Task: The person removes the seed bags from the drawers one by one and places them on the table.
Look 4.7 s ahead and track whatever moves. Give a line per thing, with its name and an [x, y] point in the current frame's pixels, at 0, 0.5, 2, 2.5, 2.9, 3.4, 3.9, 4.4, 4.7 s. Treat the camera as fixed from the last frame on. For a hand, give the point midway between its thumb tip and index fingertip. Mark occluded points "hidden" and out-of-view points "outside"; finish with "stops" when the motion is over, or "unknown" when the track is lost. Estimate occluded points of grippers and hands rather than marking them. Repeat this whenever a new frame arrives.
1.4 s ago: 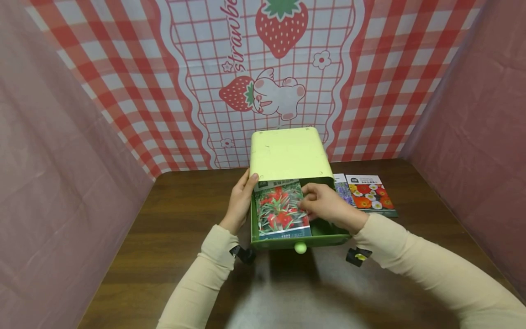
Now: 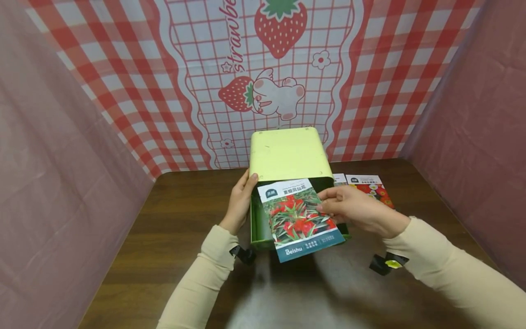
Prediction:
red flower seed packet: [299, 218] [304, 229] hidden [410, 178] [406, 186] [403, 194] [401, 197] stops
right hand: [317, 205] [326, 212] unknown

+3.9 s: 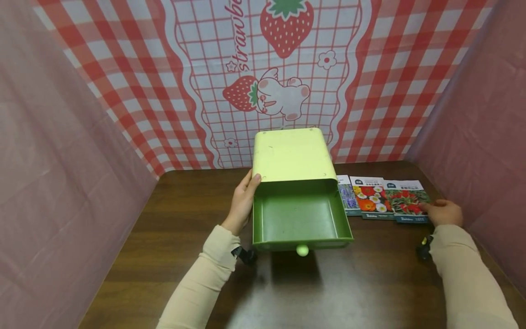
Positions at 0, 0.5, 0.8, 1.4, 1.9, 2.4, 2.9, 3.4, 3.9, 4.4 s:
right hand: [433, 203] [430, 205] [429, 206] [417, 190] [384, 169] [358, 176] [338, 207] [325, 235] [315, 255] [309, 256]

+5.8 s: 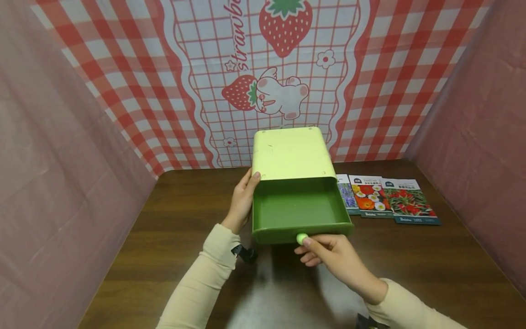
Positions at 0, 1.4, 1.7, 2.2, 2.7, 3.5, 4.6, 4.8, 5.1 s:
green drawer with round knob: [300, 213] [297, 195] [296, 192] [296, 187] stops
right hand: [304, 242] [298, 207] [298, 201] [297, 194] [296, 191] [301, 194] [296, 211] stops

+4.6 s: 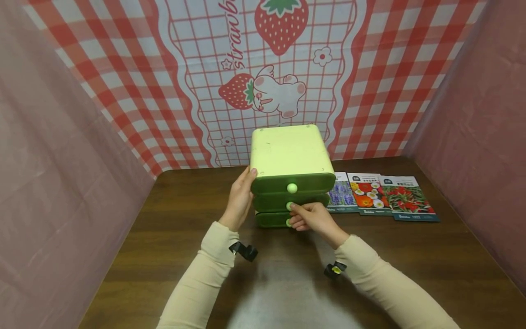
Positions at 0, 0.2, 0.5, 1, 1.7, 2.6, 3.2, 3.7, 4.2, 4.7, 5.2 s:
green drawer with round knob: [290, 203] [290, 203] [289, 203] [290, 204] [292, 215] [295, 232] [294, 235] [297, 240] stops
right hand: [294, 209] [293, 208] [292, 208] [293, 211] [296, 227] [300, 252] [300, 256] [303, 261] [319, 248] [315, 213] [304, 216]

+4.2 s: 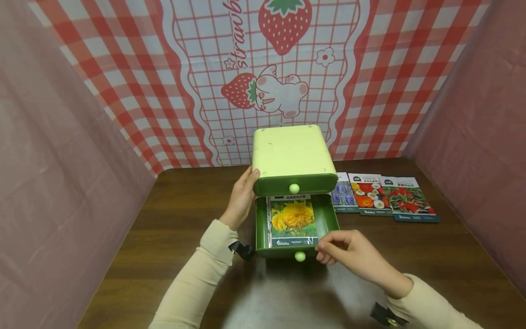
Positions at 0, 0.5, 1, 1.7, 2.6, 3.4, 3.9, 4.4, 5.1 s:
yellow sunflower seed packet: [293, 220] [293, 220] [293, 220] [292, 221] [284, 221] [282, 222] [283, 222] [283, 221] [287, 218]
right hand: [321, 247] [317, 212] [305, 215] [301, 217] [296, 220] [300, 211] [304, 207] [300, 225] [306, 217]

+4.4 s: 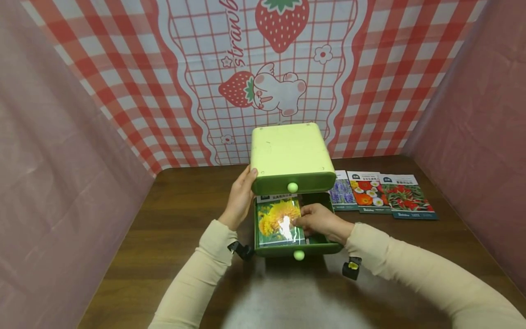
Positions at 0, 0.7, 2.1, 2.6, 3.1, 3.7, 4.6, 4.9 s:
yellow sunflower seed packet: [279, 220] [284, 217] [319, 238] [364, 202] [379, 203] [359, 228] [354, 234] [355, 234]
right hand: [299, 223] [304, 215] [339, 233] [383, 208] [397, 210] [373, 232] [370, 238] [372, 240]

